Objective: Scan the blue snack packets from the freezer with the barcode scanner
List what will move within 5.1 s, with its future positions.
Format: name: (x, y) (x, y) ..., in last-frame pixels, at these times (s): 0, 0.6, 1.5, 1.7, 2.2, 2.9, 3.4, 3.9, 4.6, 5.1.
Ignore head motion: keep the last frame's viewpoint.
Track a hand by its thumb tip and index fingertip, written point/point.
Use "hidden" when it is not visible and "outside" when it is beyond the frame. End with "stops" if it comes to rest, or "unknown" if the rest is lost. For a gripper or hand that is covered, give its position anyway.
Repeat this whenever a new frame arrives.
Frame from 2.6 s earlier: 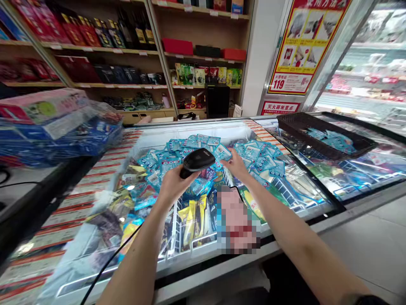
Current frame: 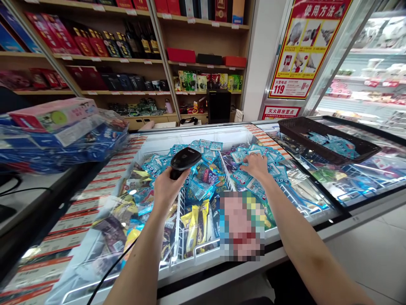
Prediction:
black barcode scanner: (185, 159) (177, 158) (180, 160) (182, 161) (183, 161) (197, 164) stops
blue snack packet: hidden hidden hidden (205, 161) (214, 162) (226, 155) stops
left hand: (188, 172)/(183, 175) (181, 170)/(176, 174) (183, 171)/(178, 174) (184, 172)/(180, 175) (186, 172)/(181, 176) (199, 176)/(192, 179) (203, 177)/(197, 180) stops
right hand: (241, 166)/(245, 163) (206, 161)/(206, 149) (190, 165)/(193, 158) (206, 160)/(205, 153) (211, 167)/(214, 160) (231, 161)/(232, 161) (228, 164)/(229, 163) stops

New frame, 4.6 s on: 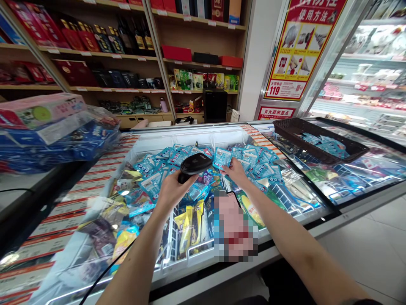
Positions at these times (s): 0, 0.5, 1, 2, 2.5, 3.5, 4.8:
black barcode scanner: (195, 164) (194, 164) (188, 161) (170, 158) (162, 157) (174, 160) (207, 163)
blue snack packet: (222, 159) (222, 158) (243, 150) hidden hidden hidden hidden
blue snack packet: hidden hidden hidden hidden (194, 162) (221, 155) (224, 156)
left hand: (197, 177)/(190, 181) (197, 177)/(190, 179) (190, 174)/(185, 177) (175, 169)/(171, 172) (168, 168)/(165, 173) (179, 171)/(174, 174) (209, 176)/(201, 176)
right hand: (223, 166)/(226, 164) (223, 166)/(225, 162) (247, 155)/(247, 152) (227, 164)/(226, 159) (189, 166)/(192, 159) (224, 159)/(224, 157) (229, 157)/(228, 154)

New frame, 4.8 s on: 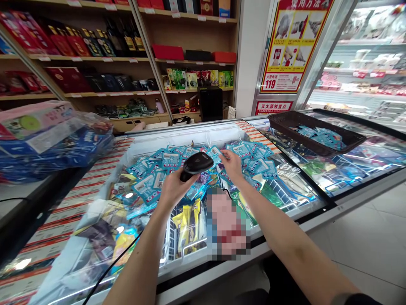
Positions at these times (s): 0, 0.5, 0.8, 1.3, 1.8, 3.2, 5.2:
black barcode scanner: (197, 164) (195, 164) (196, 164) (185, 162) (173, 159) (169, 160) (191, 166)
blue snack packet: (215, 155) (215, 156) (215, 156) (239, 149) (248, 151) hidden hidden
left hand: (198, 176)/(192, 176) (197, 176)/(191, 177) (198, 176)/(191, 176) (187, 175)/(180, 174) (176, 171)/(170, 173) (173, 171)/(168, 175) (193, 179)/(186, 180)
right hand: (220, 155)/(219, 153) (220, 155)/(219, 153) (221, 155)/(220, 152) (245, 149)/(243, 144) (247, 155)/(245, 150) (217, 159)/(219, 152) (224, 156)/(225, 152)

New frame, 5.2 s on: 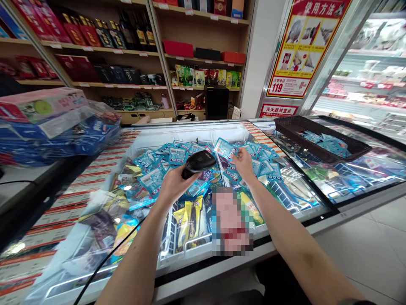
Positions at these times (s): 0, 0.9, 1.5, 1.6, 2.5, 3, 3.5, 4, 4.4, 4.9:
black barcode scanner: (199, 162) (197, 160) (180, 153) (178, 153) (178, 159) (182, 161) (184, 161) (191, 164) stops
blue snack packet: (224, 149) (245, 155) (242, 151) (242, 151) hidden hidden hidden hidden hidden hidden
blue snack packet: hidden hidden hidden hidden (204, 167) (211, 167) (214, 159) stops
left hand: (201, 174)/(193, 175) (198, 173)/(191, 172) (183, 167)/(176, 167) (181, 167)/(173, 167) (181, 172)/(174, 171) (183, 173)/(176, 172) (185, 173)/(178, 171) (191, 176)/(185, 173) stops
right hand: (232, 154)/(233, 150) (257, 149)/(257, 147) (234, 156)/(232, 153) (229, 159)/(226, 155) (208, 171)/(206, 169) (207, 172)/(214, 162) (214, 166)/(219, 156) (217, 164)/(221, 156) stops

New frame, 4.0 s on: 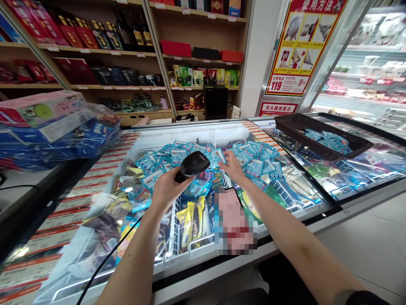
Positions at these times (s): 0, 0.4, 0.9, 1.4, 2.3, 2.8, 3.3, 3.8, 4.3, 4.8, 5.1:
black barcode scanner: (193, 164) (195, 166) (196, 166) (196, 166) (194, 164) (192, 163) (180, 158) (172, 157) (172, 157) (182, 160) (188, 161)
blue snack packet: (217, 158) (217, 158) (217, 158) (217, 157) (220, 166) (247, 152) (243, 151) hidden hidden hidden hidden
blue snack packet: hidden hidden hidden hidden hidden hidden hidden (199, 153) (199, 153) (213, 160) (218, 154)
left hand: (194, 177)/(188, 174) (195, 177)/(189, 173) (195, 179)/(189, 175) (196, 178)/(189, 174) (195, 176)/(188, 172) (192, 176)/(185, 172) (182, 171)/(174, 169) (174, 168)/(168, 170) (176, 168)/(169, 169) (183, 172)/(176, 170) (190, 173)/(182, 171)
right hand: (218, 163)/(222, 156) (218, 164)/(222, 155) (219, 164)/(221, 155) (219, 163)/(222, 154) (216, 174)/(220, 158) (250, 147)/(249, 145) (233, 155)/(231, 153) (203, 163)/(203, 153) (202, 157)/(201, 157) (218, 160)/(217, 161) (226, 159)/(228, 153)

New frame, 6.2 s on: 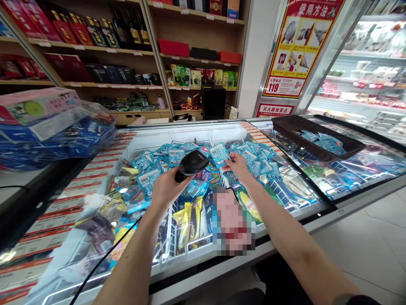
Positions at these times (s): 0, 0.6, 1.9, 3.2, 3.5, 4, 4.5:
black barcode scanner: (193, 164) (189, 162) (160, 157) (187, 162) (188, 163) (191, 166) (191, 166)
left hand: (193, 175)/(186, 174) (190, 175)/(182, 172) (164, 168)/(157, 171) (188, 175)/(181, 173) (189, 175)/(181, 174) (191, 178)/(184, 175) (191, 178)/(185, 174)
right hand: (225, 160)/(228, 156) (230, 154)/(233, 151) (211, 168)/(208, 167) (218, 164)/(219, 159) (223, 161)/(224, 155) stops

